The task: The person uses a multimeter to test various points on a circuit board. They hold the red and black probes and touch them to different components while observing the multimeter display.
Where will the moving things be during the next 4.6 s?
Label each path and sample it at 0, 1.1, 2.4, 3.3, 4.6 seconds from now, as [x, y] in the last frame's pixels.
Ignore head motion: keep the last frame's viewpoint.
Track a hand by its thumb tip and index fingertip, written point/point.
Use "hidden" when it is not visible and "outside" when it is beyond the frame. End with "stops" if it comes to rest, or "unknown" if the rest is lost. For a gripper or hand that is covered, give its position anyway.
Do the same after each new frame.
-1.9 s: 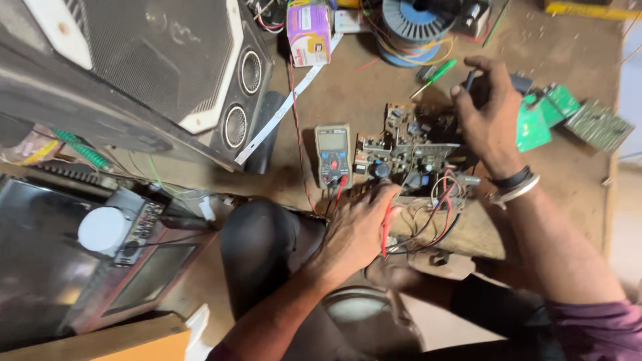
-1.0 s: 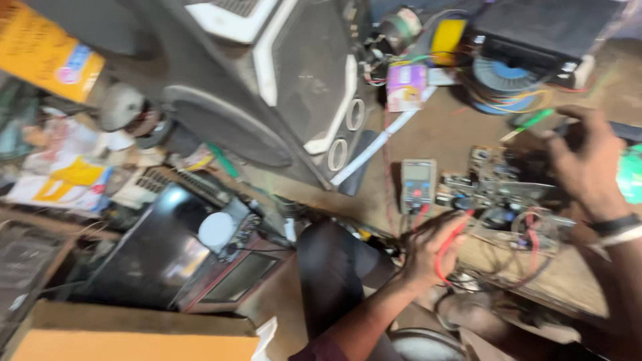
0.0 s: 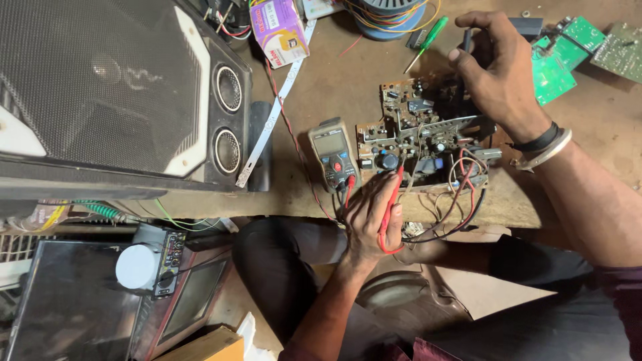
red multimeter probe: [395, 187] [386, 162] [380, 165] [381, 161] [379, 160]
black multimeter probe: [464, 50] [457, 41] [450, 45] [453, 52] [450, 52]
left hand: [398, 203]/[393, 176] [395, 174]/[386, 151] [386, 171]/[381, 158] [382, 171]/[385, 156] [386, 172]/[387, 151]
right hand: [458, 58]/[466, 29] [452, 50]/[461, 21] [451, 48]/[467, 41] [455, 50]/[465, 48] [455, 48]/[464, 47]

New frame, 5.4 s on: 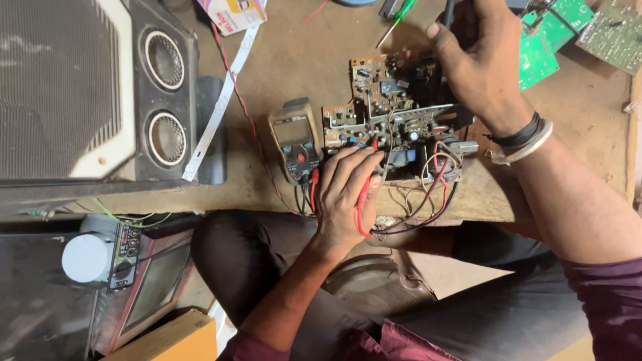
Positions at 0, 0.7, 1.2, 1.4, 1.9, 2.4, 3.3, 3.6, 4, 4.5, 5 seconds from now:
red multimeter probe: [371, 162] [372, 161] [372, 162] [372, 161] [381, 160] [399, 172] [397, 176] [397, 174] [396, 173] [396, 178] [378, 161]
black multimeter probe: [445, 28] [447, 40] [447, 46] [446, 50] [463, 48] [501, 26] [497, 33] [499, 32] [501, 29] [496, 30] [454, 23]
left hand: [378, 175]/[378, 153] [379, 176]/[379, 154] [378, 176]/[378, 154] [380, 176]/[378, 154] [386, 175]/[386, 153] [403, 183]/[402, 157] [402, 186]/[398, 163] [400, 187]/[397, 163] [399, 186]/[396, 162] [400, 186]/[399, 161] [383, 173]/[385, 153]
right hand: [436, 29]/[458, 27] [443, 24]/[457, 32] [443, 17]/[457, 27] [446, 20]/[462, 32] [462, 22]/[472, 23] [482, 29]/outside [478, 41]/outside [482, 37]/outside [483, 34]/outside [482, 38]/outside [448, 28]/[461, 18]

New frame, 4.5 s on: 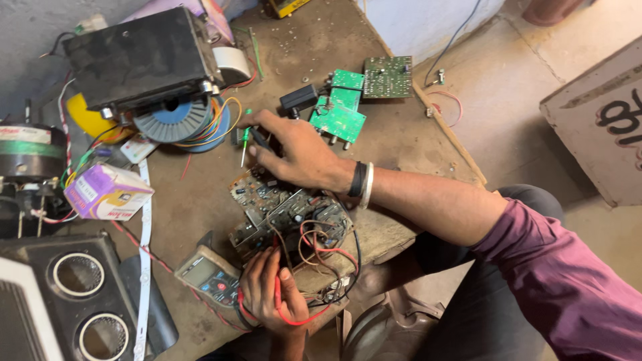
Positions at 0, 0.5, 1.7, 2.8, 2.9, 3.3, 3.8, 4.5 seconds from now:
red multimeter probe: [277, 262] [259, 258] [252, 258] [257, 255] [260, 255] [240, 252] [192, 184] [201, 182]
black multimeter probe: [261, 139] [249, 141] [262, 162] [243, 134] [244, 135] [246, 128] [248, 141] [257, 156]
left hand: [282, 266]/[274, 247] [268, 264]/[260, 249] [263, 263]/[252, 250] [266, 265]/[257, 249] [268, 263]/[259, 247] [247, 263]/[240, 242] [189, 181]/[200, 184] [204, 180]/[205, 176]
right hand: [257, 148]/[243, 120] [248, 145]/[251, 136] [252, 143]/[255, 146] [239, 139]/[243, 132] [241, 142]/[230, 126] [243, 135]/[232, 112] [245, 140]/[250, 136] [247, 136]/[244, 138]

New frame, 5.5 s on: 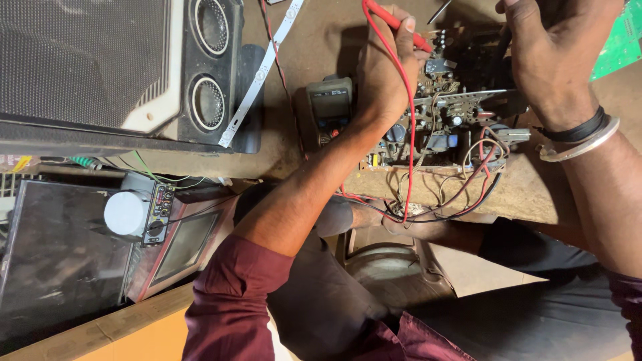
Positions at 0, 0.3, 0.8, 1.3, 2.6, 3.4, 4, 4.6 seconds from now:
red multimeter probe: [403, 29] [407, 30] [407, 28] [411, 29] [445, 43] [432, 50] [444, 53] [441, 49]
black multimeter probe: [503, 44] [505, 44] [504, 42] [505, 45] outside outside outside outside
left hand: [408, 23]/[408, 23] [413, 24]/[408, 22] [415, 21]/[411, 23] [417, 24]/[413, 28] [459, 48]/[455, 38] [443, 47]/[433, 39] [458, 58]/[455, 53] [450, 52]/[445, 43]
right hand: [524, 10]/[518, 9] [524, 7]/[521, 11] [527, 12]/[519, 17] [529, 6]/[516, 17] outside outside [529, 5]/outside outside

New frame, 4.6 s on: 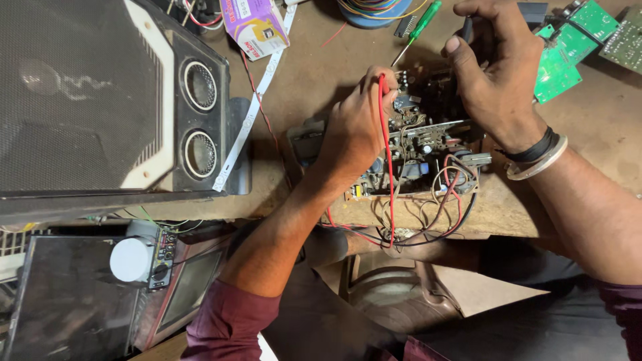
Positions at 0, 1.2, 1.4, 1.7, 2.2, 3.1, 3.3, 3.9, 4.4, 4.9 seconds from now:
red multimeter probe: [387, 90] [394, 97] [395, 96] [393, 95] [390, 92] [401, 97] [381, 87] [390, 90] [402, 121] [391, 128]
black multimeter probe: [465, 36] [462, 48] [463, 49] [461, 49] [462, 46] [464, 46] [464, 45] [462, 45] [461, 46] [457, 51]
left hand: [395, 92]/[389, 85] [401, 100]/[393, 90] [403, 99]/[394, 95] [402, 100]/[394, 94] [402, 97]/[394, 91] [411, 107]/[407, 109] [392, 87]/[389, 87] [399, 98]/[394, 95] [398, 119]/[396, 107] [396, 120]/[397, 111]
right hand: [453, 37]/[466, 15] [456, 37]/[464, 19] [457, 38]/[465, 16] [454, 36]/[463, 21] [457, 37]/[466, 21] [460, 35]/[468, 19] [457, 38]/[471, 21] [453, 36]/[468, 29] [455, 38]/[468, 32] [449, 39]/[463, 35]

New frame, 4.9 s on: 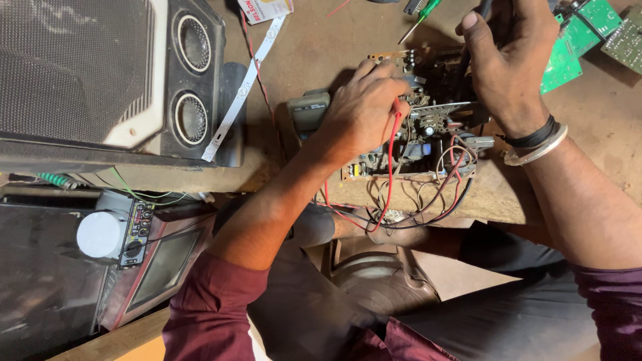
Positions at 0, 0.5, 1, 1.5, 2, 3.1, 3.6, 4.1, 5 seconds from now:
red multimeter probe: [397, 108] [396, 107] [397, 105] [331, 45] [299, 35] [321, 59] [335, 61] stops
black multimeter probe: [475, 30] [474, 30] [466, 44] [458, 57] [457, 58] [454, 54] [462, 44] [461, 46] [468, 43]
left hand: [404, 100]/[405, 90] [398, 104]/[401, 99] [398, 105]/[398, 101] [359, 35]/[361, 18] [266, 16]/[293, 19] [323, 44]/[338, 58] [334, 59]/[335, 62] [341, 50]/[340, 56] [347, 53]/[341, 53]
right hand: [470, 16]/[484, 14] [469, 17]/[484, 12] [471, 19]/[478, 23] [471, 27]/[473, 20] [474, 27]/[468, 26] [470, 28]/[468, 25] [472, 19]/[471, 23] [470, 20]/[468, 33] [480, 23]/[486, 10]

